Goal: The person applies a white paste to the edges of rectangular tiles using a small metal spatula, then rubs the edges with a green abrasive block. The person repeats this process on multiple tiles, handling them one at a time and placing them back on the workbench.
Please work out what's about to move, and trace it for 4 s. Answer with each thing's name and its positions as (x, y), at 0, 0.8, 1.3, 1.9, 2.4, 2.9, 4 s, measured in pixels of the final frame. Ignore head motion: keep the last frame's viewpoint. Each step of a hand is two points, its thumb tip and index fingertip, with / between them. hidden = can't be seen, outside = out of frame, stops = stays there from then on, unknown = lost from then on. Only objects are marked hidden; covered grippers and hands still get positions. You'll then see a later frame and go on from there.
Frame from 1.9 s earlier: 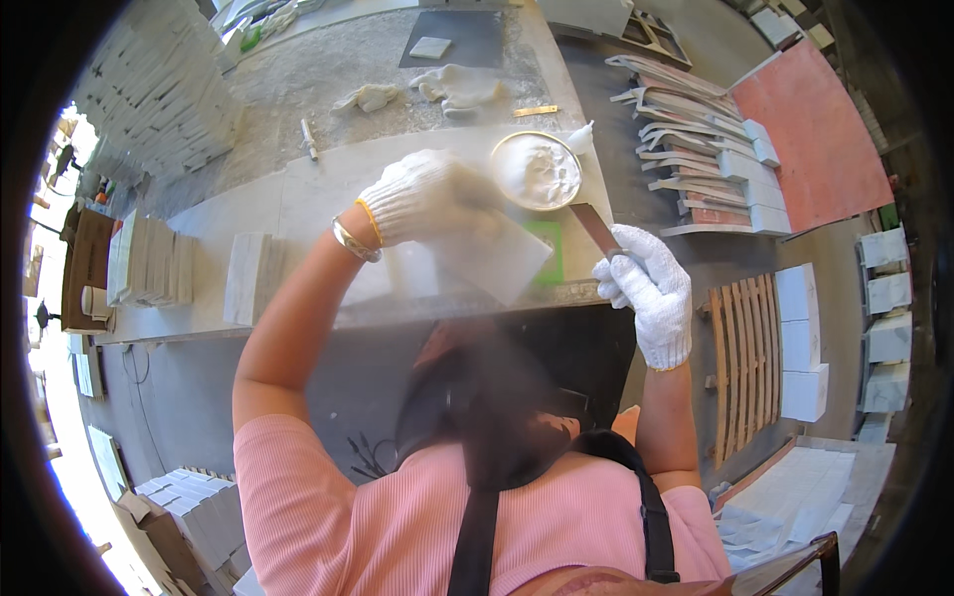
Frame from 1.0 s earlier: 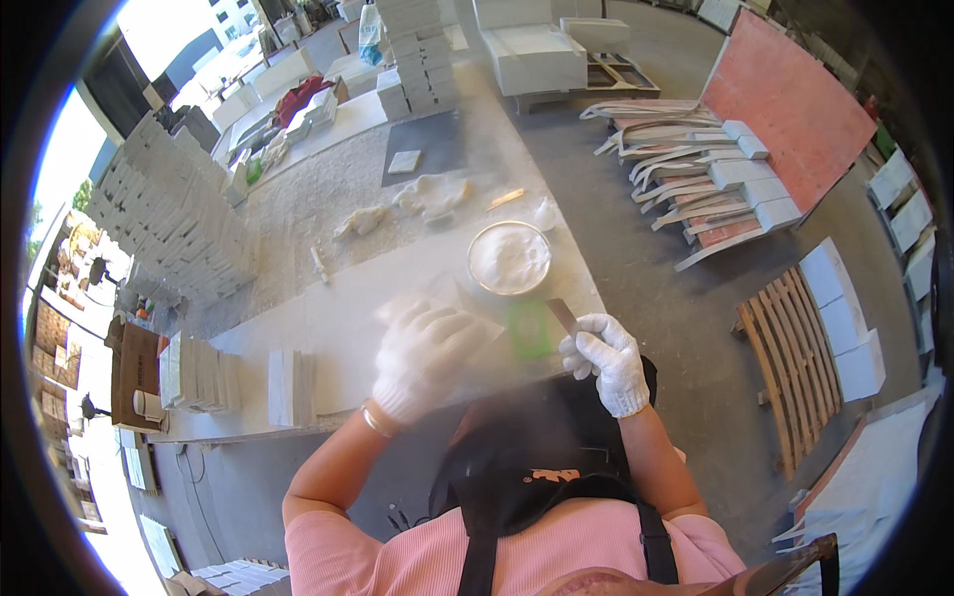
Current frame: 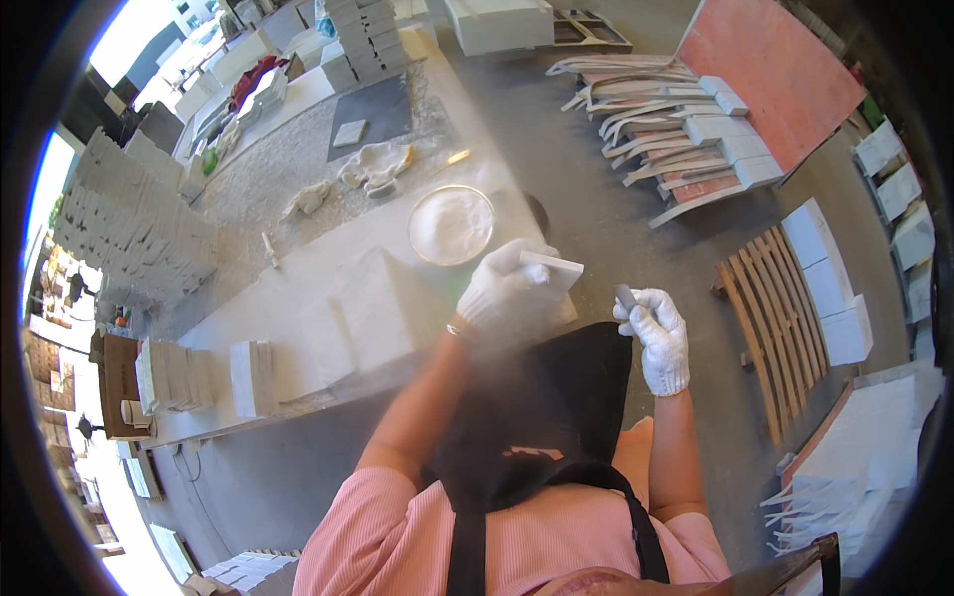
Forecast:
small metal spatula: (626, 299) (550, 274) (551, 268) (524, 271) (535, 271) (546, 277) (556, 261)
left hand: (551, 277)/(552, 255) (549, 291)/(552, 272) (541, 286)/(543, 267) (528, 279)/(526, 264) (530, 281)/(536, 272) (551, 283)/(553, 271) (545, 282)/(552, 276)
right hand: (635, 308)/(627, 301) (578, 267)/(563, 256) (580, 276)/(569, 260) (559, 271)/(545, 258) (562, 273)/(552, 261) (576, 270)/(560, 259) (585, 276)/(578, 258)

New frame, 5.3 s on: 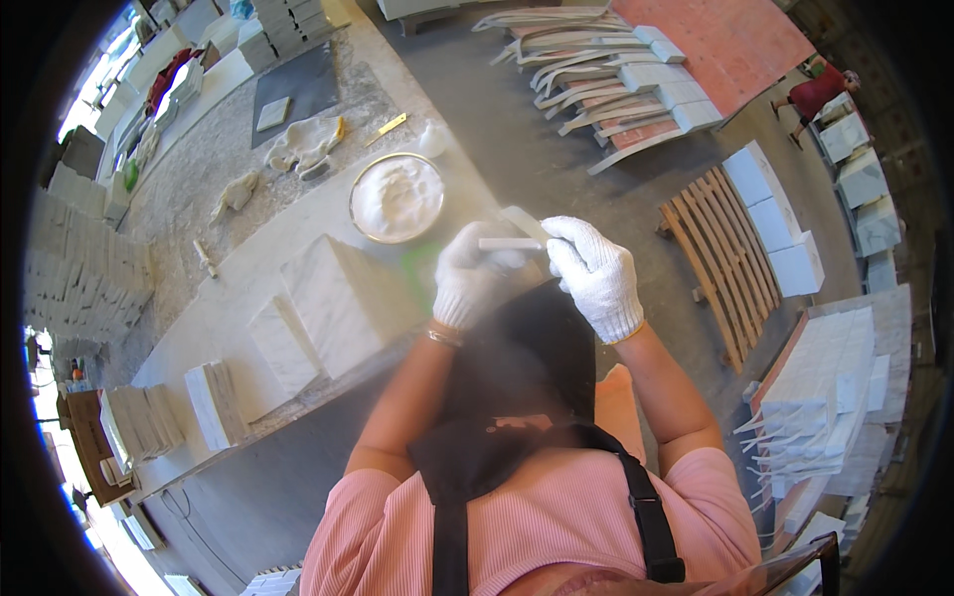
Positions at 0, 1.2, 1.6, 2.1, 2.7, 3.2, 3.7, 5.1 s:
small metal spatula: (528, 225) (515, 226) (528, 230) (562, 295) (502, 311) (454, 362) (442, 212) (406, 217)
green abrasive block: (420, 265) (420, 265) (420, 265) (420, 265) (420, 265) (420, 265) (420, 265) (460, 271)
white marble tile with faint markings: (510, 250) (490, 249) (437, 273) (337, 323) (354, 295) (305, 337) (305, 337) (337, 348)
left hand: (500, 244)/(510, 233) (492, 253)/(490, 239) (483, 241)/(481, 232) (346, 247)/(326, 194) (331, 281)/(330, 235) (499, 368)/(488, 357) (349, 371)/(321, 346) (368, 364)/(338, 288)
right hand: (554, 244)/(549, 223) (530, 245)/(527, 226) (527, 258)/(528, 224) (552, 319)/(542, 303) (511, 316)/(504, 309) (496, 376)/(484, 328) (474, 209)/(462, 193) (480, 305)/(475, 233)

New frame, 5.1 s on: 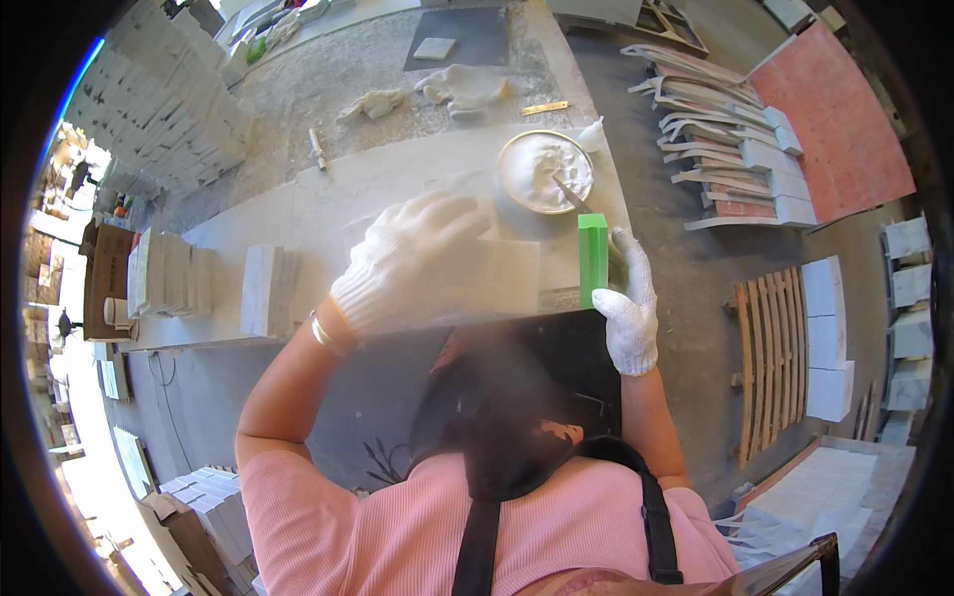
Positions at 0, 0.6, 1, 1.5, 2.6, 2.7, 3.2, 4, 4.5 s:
green abrasive block: (593, 259) (556, 244) (547, 249) (539, 259) (549, 234) (485, 220) (524, 243) (595, 287) (556, 304)
left hand: (479, 307)/(481, 224) (487, 329)/(488, 233) (487, 328)/(487, 234) (489, 328)/(487, 231) (476, 299)/(491, 220) (498, 276)/(521, 210) (551, 244)/(562, 194) (501, 247)/(501, 193) (503, 240)/(507, 195)
right hand: (599, 297)/(613, 232) (563, 301)/(576, 228) (558, 307)/(564, 237) (557, 304)/(562, 239) (541, 293)/(565, 206) (488, 267)/(491, 204) (478, 238)/(459, 179) (619, 323)/(604, 254) (564, 333)/(560, 257)

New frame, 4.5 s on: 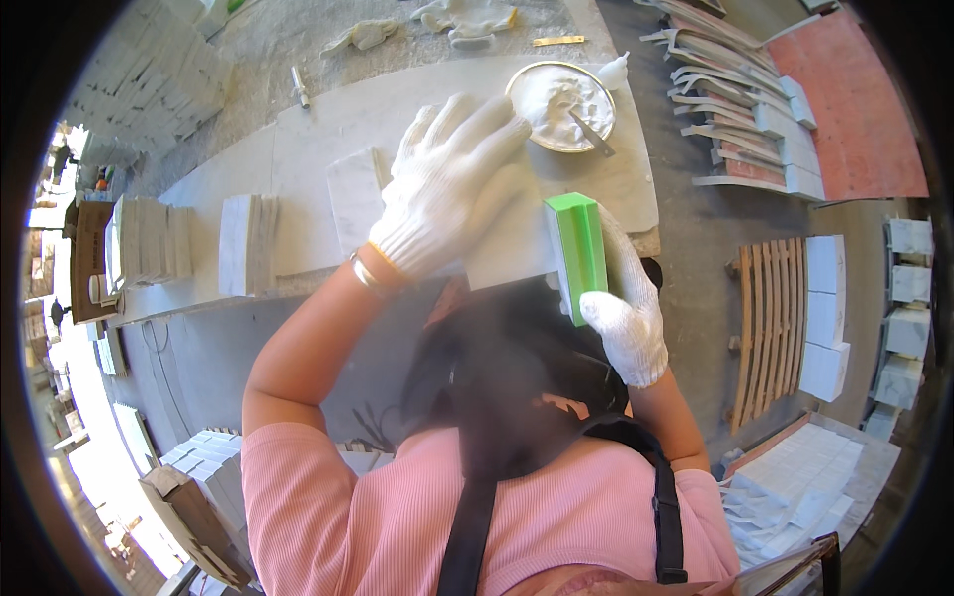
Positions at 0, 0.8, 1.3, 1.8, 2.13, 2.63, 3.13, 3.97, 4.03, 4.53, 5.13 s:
green abrasive block: (577, 256) (580, 265) (562, 216) (562, 221) (554, 210) (567, 239) (560, 196) (562, 188) stops
right hand: (585, 292)/(580, 201) (586, 291)/(585, 202) (573, 258)/(575, 181) (574, 257)/(567, 187) (566, 258)/(562, 193) (567, 272)/(569, 202) (562, 232)/(564, 179) (590, 280)/(579, 251) (586, 275)/(581, 236) (575, 276)/(590, 225) (596, 223)/(591, 203)

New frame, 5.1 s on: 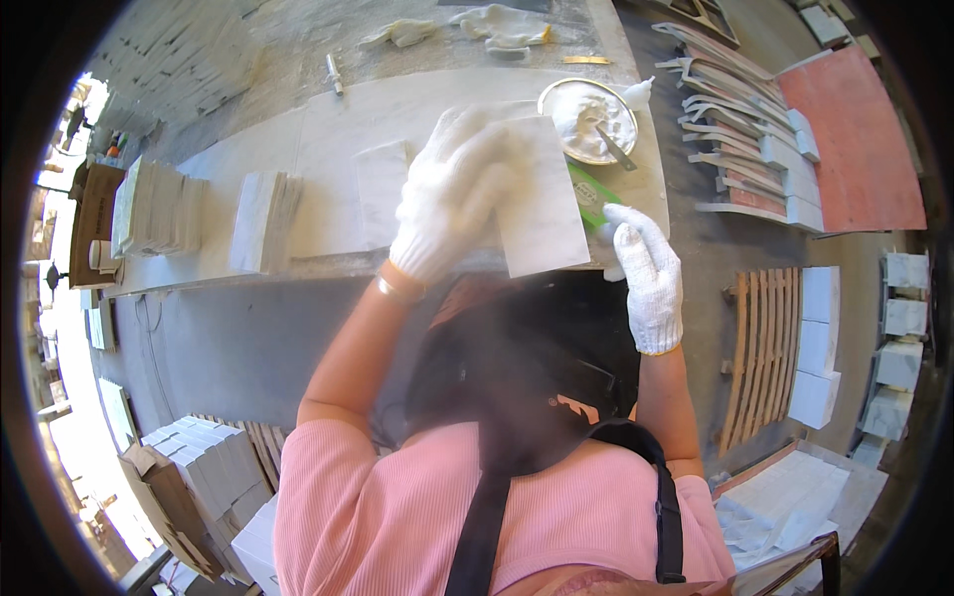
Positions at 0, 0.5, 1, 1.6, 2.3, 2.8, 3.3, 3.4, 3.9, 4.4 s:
white marble tile with faint markings: (538, 197) (546, 194) (631, 257) (645, 302) (647, 325) (338, 188) (382, 193) stops
left hand: (495, 176)/(494, 130) (433, 238)/(432, 199) (592, 275)/(576, 200) (642, 303)/(647, 274) (643, 324)/(649, 294) (322, 178)/(319, 154) (373, 187)/(359, 160) (407, 201)/(403, 172) (474, 250)/(472, 208) (464, 242)/(467, 215)
right hand: (619, 229)/(613, 211) (582, 233)/(577, 251) (640, 319)/(628, 319) (665, 314)/(658, 308) (729, 289)/(711, 284) (697, 269)/(681, 263) (602, 232)/(588, 216) (587, 237)/(576, 215) (578, 271)/(569, 232) (575, 235)/(557, 210)

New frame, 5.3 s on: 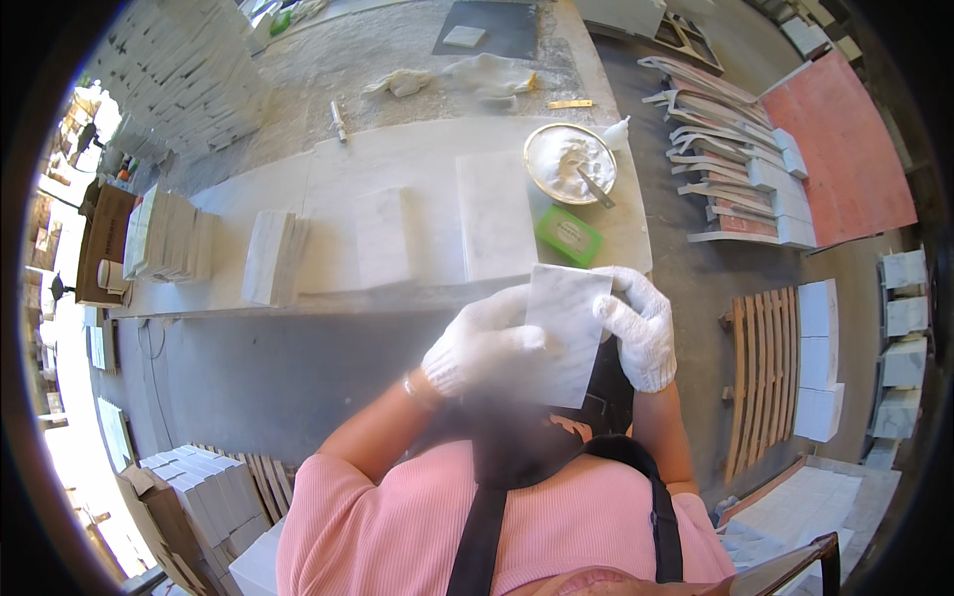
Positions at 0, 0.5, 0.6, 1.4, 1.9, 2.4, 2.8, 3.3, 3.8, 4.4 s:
white marble tile with diagonal grey veins: (560, 335) (567, 338) (566, 338) (330, 242) (383, 236) (392, 230) stops
pale white marble tile: (495, 216) (495, 216) (495, 216) (495, 216) (495, 216) (495, 216) (495, 216) (495, 216) (501, 250) (496, 288)
left hand: (543, 341)/(553, 297) (546, 342)/(555, 295) (545, 340)/(553, 293) (315, 232)/(314, 212) (361, 230)/(349, 210) (467, 253)/(467, 203) (455, 152)/(449, 116) (454, 268)/(460, 242) (443, 283)/(455, 263) (484, 312)/(466, 258)
right hand: (598, 303)/(590, 276) (597, 249)/(585, 230) (570, 263)/(569, 235) (582, 283)/(580, 253) (564, 281)/(564, 250) (556, 276)/(552, 245) (562, 279)/(555, 247) (566, 267)/(544, 249) (571, 264)/(537, 262) (523, 340)/(534, 279)

